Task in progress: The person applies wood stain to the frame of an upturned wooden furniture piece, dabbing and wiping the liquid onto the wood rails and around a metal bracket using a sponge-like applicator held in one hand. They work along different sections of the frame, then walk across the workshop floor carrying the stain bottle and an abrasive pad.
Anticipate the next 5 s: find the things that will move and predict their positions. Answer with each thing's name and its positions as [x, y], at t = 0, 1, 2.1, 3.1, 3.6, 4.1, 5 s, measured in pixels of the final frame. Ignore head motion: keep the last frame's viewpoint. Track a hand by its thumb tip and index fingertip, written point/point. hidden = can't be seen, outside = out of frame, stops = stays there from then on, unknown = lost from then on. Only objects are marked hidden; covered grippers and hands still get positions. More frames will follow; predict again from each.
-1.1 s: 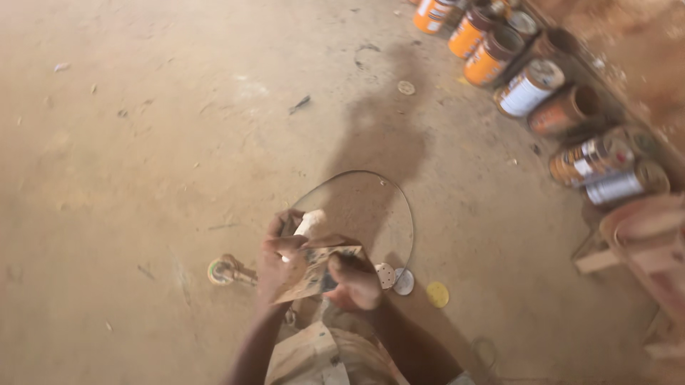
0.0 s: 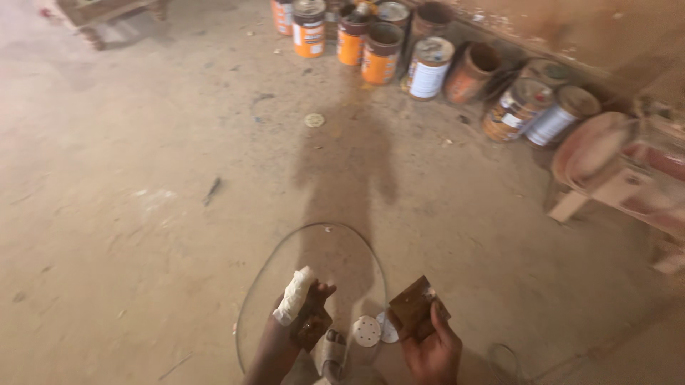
metal scraper loaded with brown filler: [310, 325] [330, 143] [344, 88] [349, 188] [405, 220] [412, 236] [489, 289]
thin stained metal scraper: [417, 307] [397, 196] [372, 125] [378, 163] [409, 222] [393, 203] [306, 237]
left hand: [298, 285]/[317, 286] [295, 129]/[323, 126] [316, 96]/[322, 79] [324, 216]/[328, 194] [411, 247]/[380, 237] [415, 272]/[392, 257] [536, 320]/[506, 321]
right hand: [438, 306]/[428, 291] [411, 188]/[402, 179] [367, 116]/[358, 121] [377, 156]/[374, 164] [396, 218]/[392, 226] [391, 199]/[393, 207] [296, 233]/[297, 242]

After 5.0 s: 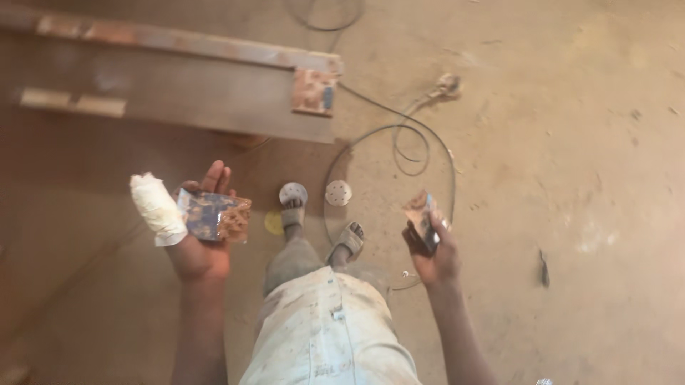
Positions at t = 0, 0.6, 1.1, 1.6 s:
metal scraper loaded with brown filler: [216, 217] [214, 193] [283, 124] [315, 92]
thin stained metal scraper: [423, 220] [382, 192] [370, 190] [333, 173]
left hand: [160, 195]/[193, 187] [168, 180]/[188, 171] [301, 127]/[297, 122] [279, 102]/[272, 91]
right hand: [436, 220]/[430, 212] [398, 181]/[389, 180] [381, 186]/[374, 187] [338, 168]/[336, 175]

